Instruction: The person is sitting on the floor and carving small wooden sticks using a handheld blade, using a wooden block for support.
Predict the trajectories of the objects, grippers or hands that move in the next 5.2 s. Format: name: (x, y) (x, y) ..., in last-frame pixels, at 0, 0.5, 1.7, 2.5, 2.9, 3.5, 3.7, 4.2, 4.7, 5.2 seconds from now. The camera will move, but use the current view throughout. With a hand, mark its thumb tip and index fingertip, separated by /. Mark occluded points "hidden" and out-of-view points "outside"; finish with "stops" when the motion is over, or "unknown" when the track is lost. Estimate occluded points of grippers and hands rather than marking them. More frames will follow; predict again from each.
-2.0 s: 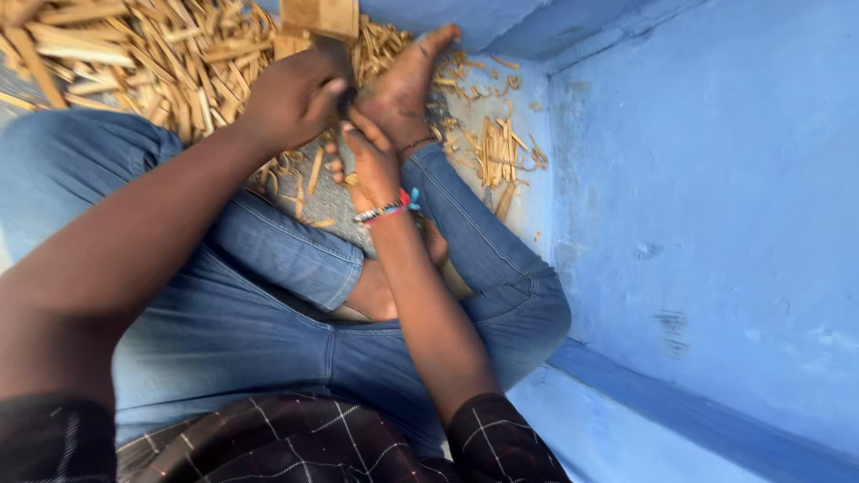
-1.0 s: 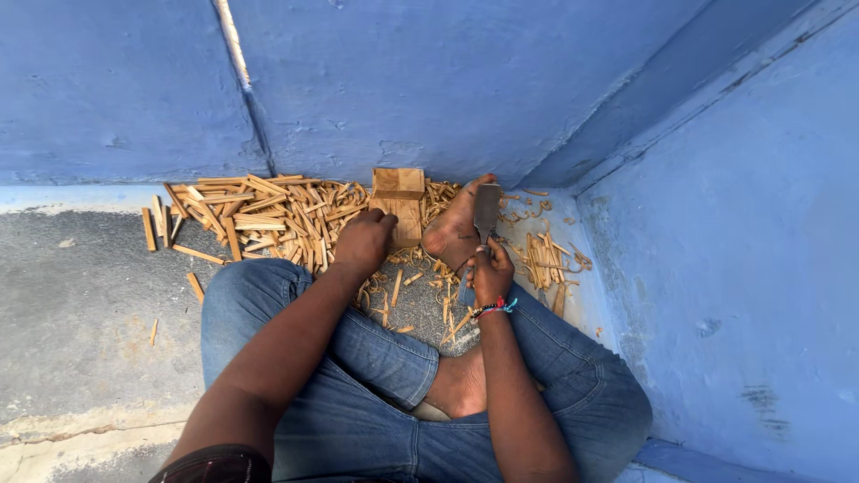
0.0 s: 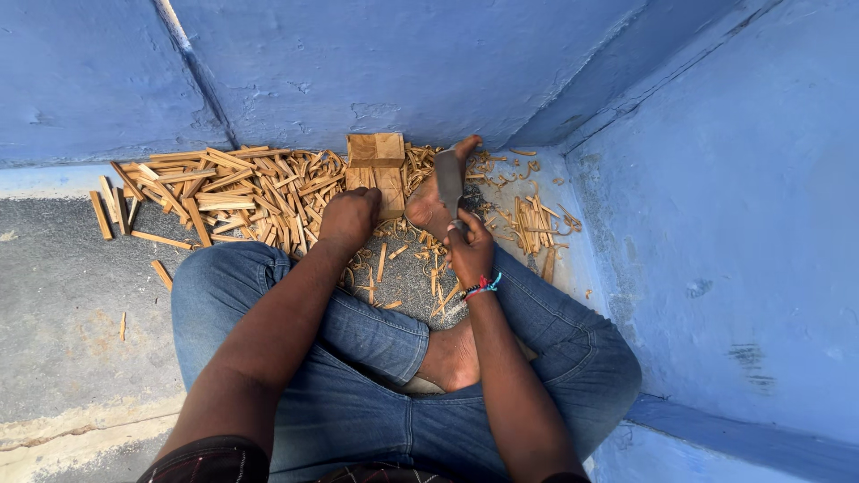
wide flat metal chisel: (452, 205) (413, 238) (393, 261) (384, 220) (383, 229) (382, 229) (381, 217) stops
left hand: (376, 205)/(371, 203) (373, 207)/(373, 197) (429, 266)/(420, 267) (419, 227)/(410, 229) (424, 234)/(413, 237) (423, 229)/(412, 233) (421, 225)/(411, 227) stops
right hand: (449, 226)/(455, 210) (413, 264)/(417, 244) (401, 292)/(400, 289) (388, 248)/(388, 247) (387, 261)/(387, 258) (387, 252)/(388, 253) (386, 246)/(385, 247) (385, 250)/(385, 252) (383, 250)/(382, 252) (387, 243)/(386, 243)

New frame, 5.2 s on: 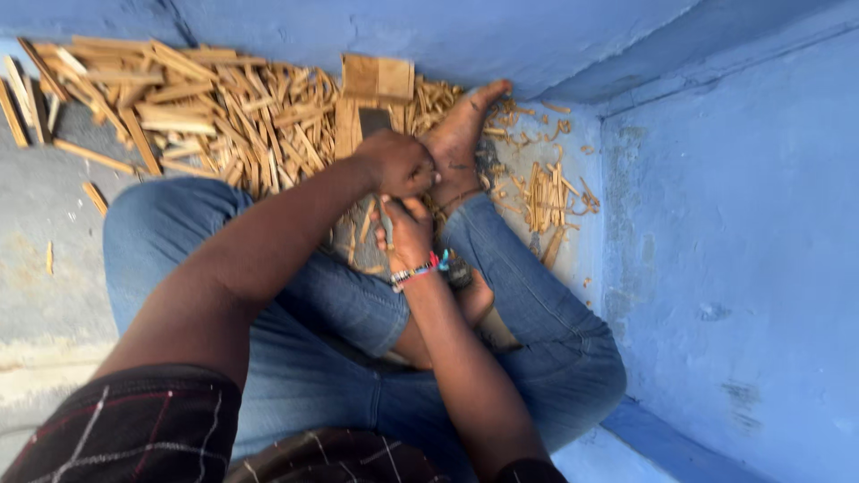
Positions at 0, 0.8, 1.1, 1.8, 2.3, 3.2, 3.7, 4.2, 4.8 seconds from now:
wide flat metal chisel: (380, 168) (511, 145) (516, 167) (504, 174) (504, 173) (395, 224) (383, 213) (372, 195) (383, 162)
small thin wooden stick: hidden hidden (399, 146) (372, 138) (370, 153) (373, 154) hidden hidden hidden
left hand: (432, 179)/(413, 180) (373, 160)/(361, 136) (377, 161)/(382, 143) (345, 132)/(356, 122) (353, 145)/(375, 123) (356, 152)/(375, 133) (365, 152)/(373, 134) (362, 150)/(370, 133) (358, 159)/(373, 134)
right hand: (385, 197)/(383, 196) (490, 182)/(509, 164) (505, 185)/(517, 171) (497, 187)/(508, 173) (495, 187)/(506, 173) (397, 256)/(401, 230) (388, 242)/(388, 218) (373, 221)/(377, 198) (387, 178)/(385, 164)

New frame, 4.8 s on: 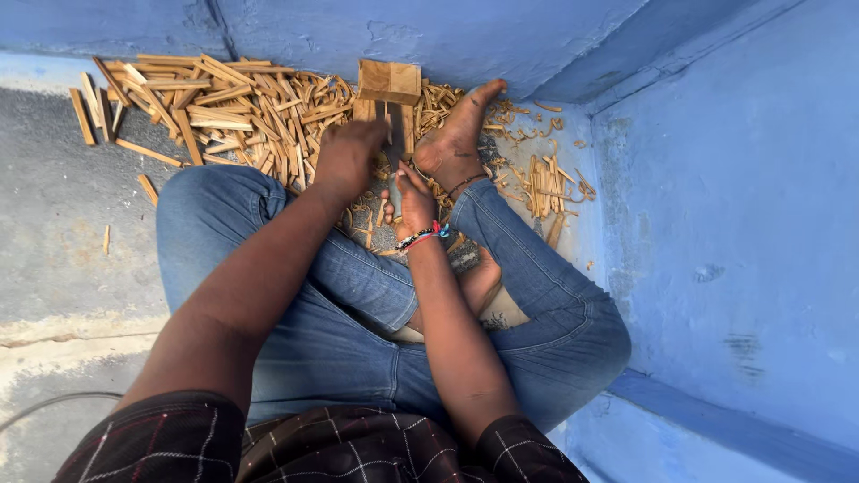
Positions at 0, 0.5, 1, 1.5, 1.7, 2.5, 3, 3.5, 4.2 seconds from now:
wide flat metal chisel: (392, 156) (486, 119) (495, 142) (494, 142) (494, 142) (494, 141) (460, 162) (414, 203) (402, 192)
small thin wooden stick: hidden hidden (390, 123) (380, 116) (381, 119) (378, 137) (391, 124) (390, 123) hidden
left hand: (368, 150)/(381, 127) (380, 146)/(373, 122) (373, 132)/(384, 120) (386, 135)/(380, 120) (385, 134)/(366, 85) (375, 127)/(374, 121) (389, 154)/(389, 131) (377, 151)/(388, 132) (378, 151)/(388, 135)
right hand: (396, 170)/(393, 158) (483, 155)/(493, 133) (491, 166)/(498, 150) (492, 165)/(499, 149) (491, 165)/(499, 149) (491, 165)/(500, 149) (460, 195)/(469, 170) (420, 230)/(421, 206) (410, 213)/(408, 193)

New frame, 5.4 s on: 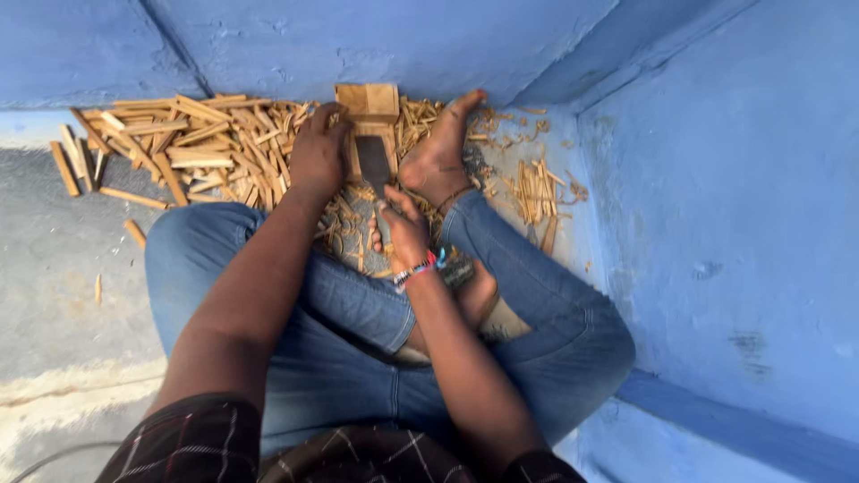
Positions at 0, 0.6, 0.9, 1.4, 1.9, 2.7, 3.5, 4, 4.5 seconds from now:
wide flat metal chisel: (378, 188) (389, 180) (390, 178) (395, 194) (398, 202) (374, 203) (380, 189) (377, 198) (375, 173)
left hand: (339, 144)/(350, 123) (339, 137)/(341, 128) (343, 153)/(345, 145) (362, 161)/(358, 157) (369, 163)/(366, 154) (419, 212)/(413, 213) (424, 201)/(412, 201) (425, 203)/(417, 202) (420, 172)/(412, 176)
right hand: (380, 206)/(383, 188) (395, 203)/(385, 190) (394, 205)/(392, 188) (399, 222)/(401, 203) (390, 232)/(402, 207) (375, 243)/(375, 244) (376, 228)/(376, 231) (378, 236)/(377, 237) (377, 206)/(376, 207)

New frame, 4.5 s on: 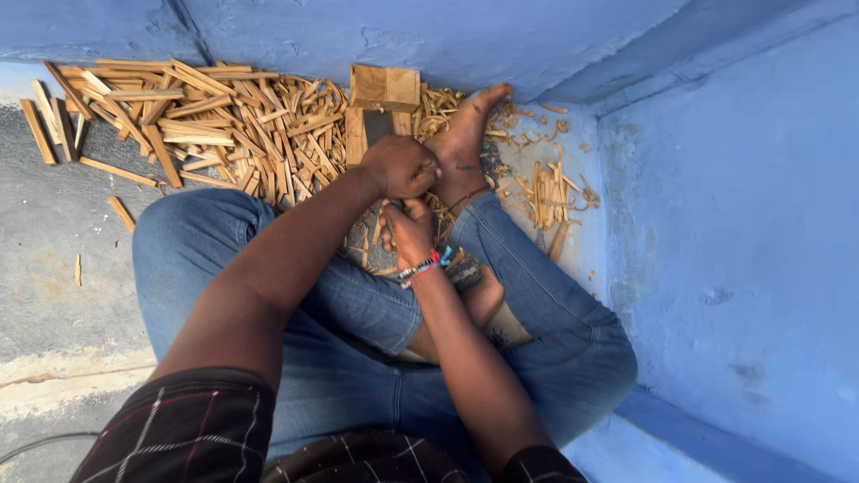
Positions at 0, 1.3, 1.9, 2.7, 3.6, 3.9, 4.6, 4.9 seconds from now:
wide flat metal chisel: (384, 168) (435, 176) (445, 168) (443, 182) (422, 187) (421, 201) (401, 204) (398, 192)
small thin wooden stick: hidden (406, 138) (427, 160) (412, 150) (414, 132) (404, 127) stops
left hand: (431, 172)/(421, 174) (390, 140)/(400, 133) (405, 153)/(416, 149) (385, 147)/(380, 145) (397, 161)/(396, 134) (413, 170)/(427, 157) (450, 214)/(438, 216) (449, 201)/(436, 204)
right hand: (383, 202)/(382, 204) (420, 204)/(435, 175) (422, 197)/(428, 174) (423, 198)/(421, 185) (410, 218)/(429, 189) (411, 236)/(424, 207) (400, 242)/(400, 241) (397, 231)/(396, 231)

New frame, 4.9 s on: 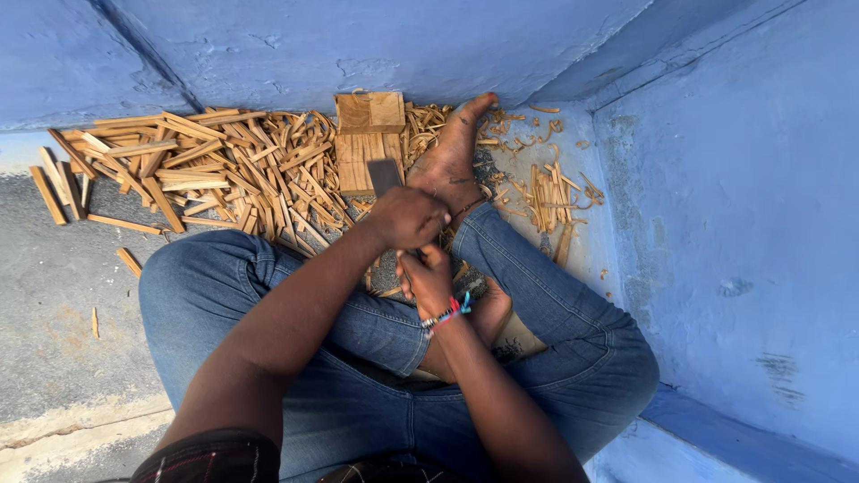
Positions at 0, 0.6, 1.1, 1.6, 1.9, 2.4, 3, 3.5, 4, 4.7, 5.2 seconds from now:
wide flat metal chisel: (396, 216) (394, 189) (474, 142) (492, 168) (483, 170) (488, 146) (481, 162) stops
small thin wooden stick: (366, 156) hidden hidden (418, 171) (452, 172) (593, 174) hidden hidden hidden hidden hidden
left hand: (447, 219)/(435, 223) (438, 192)/(440, 192) (372, 156)/(370, 142) (399, 169)/(402, 155) (406, 165)/(417, 161) (548, 166)/(545, 129) (217, 128)/(209, 126) (192, 134)/(191, 126) (181, 142)/(163, 119) (221, 147)/(212, 132) (228, 114)/(225, 134)
right hand: (399, 254)/(399, 254) (391, 228)/(392, 224) (461, 196)/(480, 162) (482, 189)/(497, 168) (472, 188)/(488, 168) (465, 177)/(472, 170) (467, 181)/(482, 163) (469, 186)/(483, 166) (476, 181)/(489, 164) stops

